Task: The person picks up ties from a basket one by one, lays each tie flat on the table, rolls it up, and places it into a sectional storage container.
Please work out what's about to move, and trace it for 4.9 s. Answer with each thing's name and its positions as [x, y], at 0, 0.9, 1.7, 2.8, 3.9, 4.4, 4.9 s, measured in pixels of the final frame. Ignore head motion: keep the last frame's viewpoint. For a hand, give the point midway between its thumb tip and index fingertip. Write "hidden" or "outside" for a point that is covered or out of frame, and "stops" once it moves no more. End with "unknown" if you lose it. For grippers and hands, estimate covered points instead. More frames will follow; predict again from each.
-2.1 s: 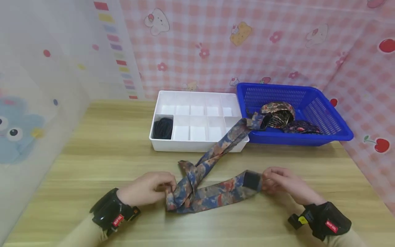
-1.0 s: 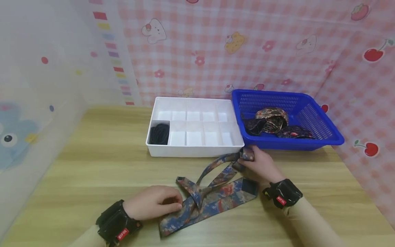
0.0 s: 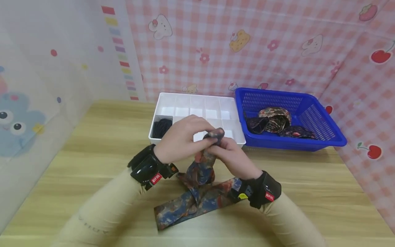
blue floral patterned tie: [199, 182] [197, 152] [204, 147] [201, 170] [200, 174] stops
left hand: [216, 134] [116, 93] [119, 138] [117, 166] [112, 164] [108, 175] [104, 175]
right hand: [202, 147] [252, 182] [282, 152] [280, 173] [298, 162] [289, 166] [289, 161]

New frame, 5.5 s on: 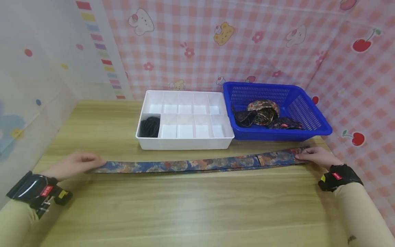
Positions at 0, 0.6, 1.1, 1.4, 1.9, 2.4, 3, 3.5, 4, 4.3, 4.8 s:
blue floral patterned tie: [199, 165] [205, 162] [203, 164] [193, 164] [228, 164] [229, 164] [229, 164] [230, 163] [230, 163] [232, 163] [235, 162]
left hand: [104, 165] [113, 160] [105, 158] [109, 152] [137, 152] [136, 163] [133, 160] [132, 164] [138, 159] [152, 158] [150, 166]
right hand: [294, 158] [292, 158] [273, 155] [197, 160] [145, 159] [148, 162] [145, 162] [147, 165] [145, 162] [154, 162] [160, 161]

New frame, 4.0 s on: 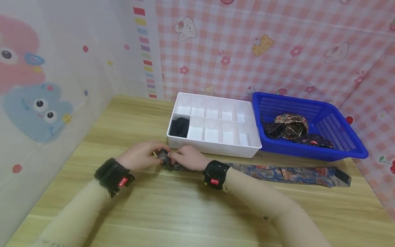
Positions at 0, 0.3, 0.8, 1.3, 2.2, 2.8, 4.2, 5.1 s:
blue floral patterned tie: [256, 172] [259, 172] [260, 172] [257, 171] [264, 171] stops
left hand: [168, 155] [181, 157] [177, 163] [178, 157] [190, 167] [190, 167] [205, 168] [203, 169]
right hand: [173, 159] [181, 161] [186, 160] [184, 161] [200, 160] [200, 164] [217, 163] [212, 167]

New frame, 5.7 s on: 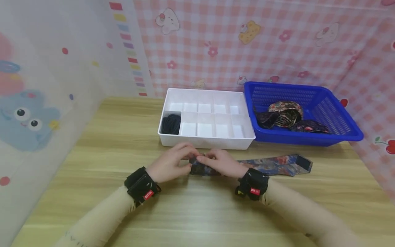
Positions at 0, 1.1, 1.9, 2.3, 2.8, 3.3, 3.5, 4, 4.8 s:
blue floral patterned tie: [250, 165] [256, 164] [247, 163] [254, 161] [227, 160] [224, 164] [217, 165] [213, 162] [230, 161]
left hand: [195, 160] [200, 169] [195, 162] [211, 160] [226, 169] [209, 162] [204, 161] [204, 156] [223, 167]
right hand: [201, 161] [210, 160] [207, 163] [218, 158] [228, 157] [228, 161] [223, 162] [217, 161] [235, 163]

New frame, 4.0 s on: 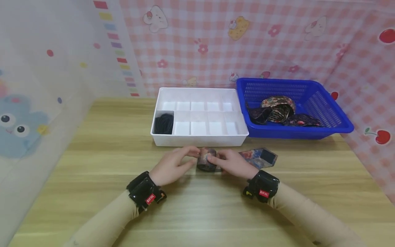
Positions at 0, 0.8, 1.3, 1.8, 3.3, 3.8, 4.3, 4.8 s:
blue floral patterned tie: [208, 161] [224, 159] [223, 159] [200, 157] [214, 163] [195, 181] [204, 169] [205, 169]
left hand: [198, 155] [218, 165] [216, 169] [197, 169] [208, 166] [193, 181] [205, 166] [206, 165]
right hand: [212, 159] [230, 160] [228, 160] [206, 158] [218, 157] [202, 168] [211, 160] [211, 156]

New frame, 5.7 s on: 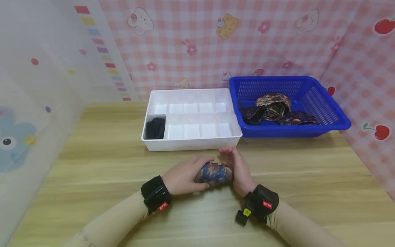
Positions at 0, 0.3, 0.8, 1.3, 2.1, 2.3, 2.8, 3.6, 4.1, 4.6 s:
blue floral patterned tie: [214, 174] [211, 174] [208, 175] [197, 158] [192, 166] [190, 167] [189, 168] [172, 115] [178, 122] [177, 123]
left hand: [210, 169] [211, 171] [208, 171] [196, 156] [190, 163] [190, 167] [184, 170] [172, 118] [179, 124] [179, 123]
right hand: [225, 148] [217, 144] [211, 146] [198, 158] [190, 169] [191, 170] [190, 171] [207, 146] stops

